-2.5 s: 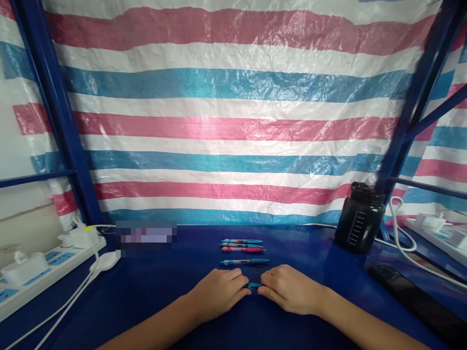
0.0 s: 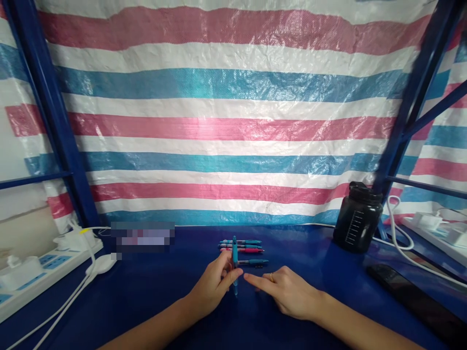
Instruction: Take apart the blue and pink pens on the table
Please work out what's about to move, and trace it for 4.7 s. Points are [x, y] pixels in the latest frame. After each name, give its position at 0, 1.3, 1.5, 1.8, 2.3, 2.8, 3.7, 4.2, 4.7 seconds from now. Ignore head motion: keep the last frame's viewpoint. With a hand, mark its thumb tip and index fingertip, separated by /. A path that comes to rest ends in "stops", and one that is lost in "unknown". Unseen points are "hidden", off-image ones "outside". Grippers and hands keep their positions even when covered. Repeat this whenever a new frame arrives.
blue pen: [235, 264] [275, 245] [271, 247] [270, 247] [269, 244] [269, 248] stops
blue pen: [245, 262] [245, 262] [244, 263] [243, 265] [238, 249] [241, 255] [241, 281] [247, 284] [245, 282]
left hand: [241, 268]/[239, 269] [233, 272]/[239, 260] [235, 271]/[238, 262] [232, 266]/[235, 272] [228, 255]/[229, 265] [234, 260]/[234, 270] [243, 280]/[230, 286] [241, 284]/[240, 285] [243, 288]/[235, 290]
right hand: [272, 291]/[242, 277] [272, 253]/[270, 255] [273, 261]/[272, 263] [273, 265]/[272, 264] [264, 267]/[270, 266] [260, 278]/[256, 270] [258, 283]/[258, 282] [257, 292]/[259, 286] [255, 290]/[262, 290]

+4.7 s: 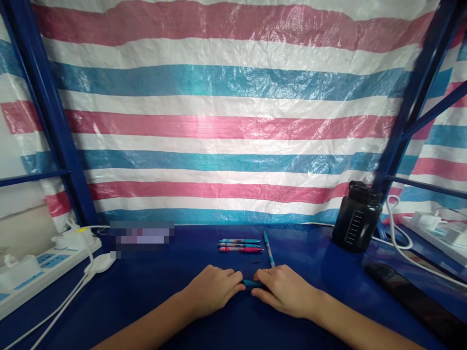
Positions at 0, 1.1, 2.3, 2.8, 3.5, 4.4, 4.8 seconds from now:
blue pen: [244, 282] [244, 279] [244, 282] [235, 270] stops
left hand: [242, 288]/[234, 289] [240, 284]/[237, 286] [237, 284]/[234, 288] [228, 273]/[227, 277] [222, 275]/[235, 265] [226, 271]/[224, 277] [228, 273]/[225, 279]
right hand: [255, 290]/[261, 290] [258, 292]/[257, 282] [269, 289]/[279, 288] [275, 298]/[284, 295] [261, 292]/[266, 295] [261, 289]/[265, 292] [261, 288]/[266, 294]

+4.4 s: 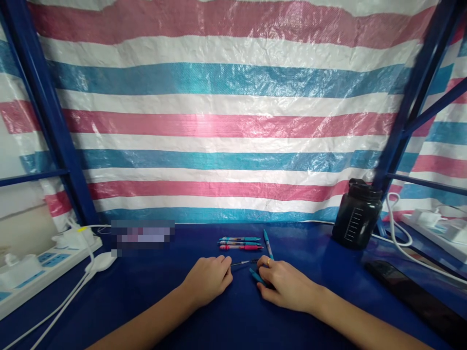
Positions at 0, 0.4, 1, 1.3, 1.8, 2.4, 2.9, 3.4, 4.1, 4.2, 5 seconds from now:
blue pen: [233, 264] [235, 267] [236, 268] [238, 272] [238, 270] [238, 271] [238, 270] [244, 268] [245, 278] stops
left hand: [226, 268]/[224, 274] [228, 270]/[225, 276] [228, 273]/[225, 279] [227, 275]/[225, 280] [227, 274]/[225, 280] [227, 273]/[225, 280] [227, 272]/[225, 280] [230, 273]/[242, 266] [244, 284]/[245, 277] stops
right hand: [260, 286]/[264, 288] [260, 284]/[266, 291] [267, 283]/[270, 284] [269, 275]/[268, 278] [270, 274]/[270, 279] [270, 274]/[269, 277] [270, 272]/[268, 275] [268, 277]/[264, 278] [255, 277]/[258, 283] [254, 281]/[256, 280] [255, 282]/[258, 283]

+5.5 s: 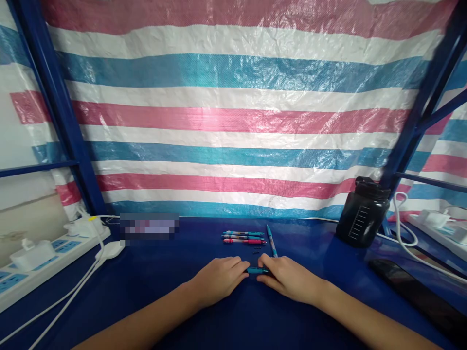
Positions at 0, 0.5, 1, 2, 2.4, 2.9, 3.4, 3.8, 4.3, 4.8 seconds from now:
blue pen: [249, 271] [249, 272] [251, 271] [251, 271] [242, 257] [234, 244] [241, 255] [247, 254] [273, 241] [269, 243]
left hand: [248, 275]/[249, 272] [249, 276]/[249, 271] [250, 276]/[242, 277] [252, 279]/[246, 275] [242, 259]/[245, 263] [238, 241]/[231, 256] [241, 244]/[241, 258] [242, 248]/[251, 261] [229, 254]/[238, 245] [228, 255]/[234, 243]
right hand: [258, 278]/[260, 277] [258, 276]/[264, 281] [259, 277]/[263, 278] [259, 275]/[267, 283] [260, 278]/[263, 277] [262, 281]/[263, 280] [263, 282]/[249, 268] [262, 301]/[246, 284] [275, 246]/[275, 250] [278, 257]/[276, 261]

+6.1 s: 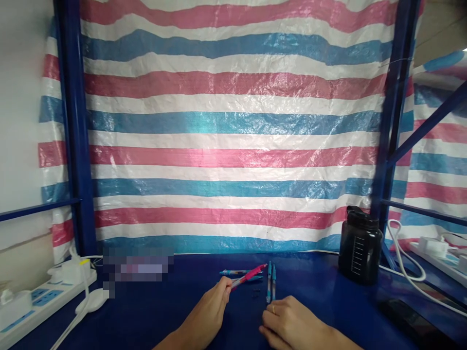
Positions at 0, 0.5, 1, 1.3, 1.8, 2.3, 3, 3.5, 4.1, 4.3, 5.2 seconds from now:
pink pen: [242, 279] [243, 302] [248, 317] [247, 315] [248, 323] [249, 328] [247, 327] [248, 327] [247, 325] stops
left hand: [229, 288]/[231, 300] [237, 301]/[233, 314] [241, 322]/[236, 326] [239, 321]/[235, 326] [242, 326]/[236, 330] [243, 330]/[236, 339] stops
right hand: [265, 328]/[270, 334] [264, 303]/[257, 291] [259, 323]/[259, 325] [259, 324]/[258, 325] [257, 325]/[259, 331] [257, 334]/[261, 335] [258, 334]/[260, 333] [254, 326]/[258, 332] [252, 327]/[258, 327] [252, 329]/[260, 331] [256, 329]/[259, 328]

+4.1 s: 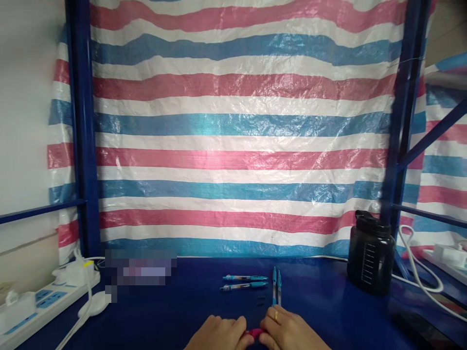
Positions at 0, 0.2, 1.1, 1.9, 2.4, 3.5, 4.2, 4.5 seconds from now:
right hand: [258, 336]/[264, 337] [258, 338]/[266, 341] [262, 339]/[265, 338] [264, 336]/[268, 339] [266, 337]/[271, 340] [266, 332]/[268, 339] [269, 340]/[256, 333] [272, 339]/[268, 341]

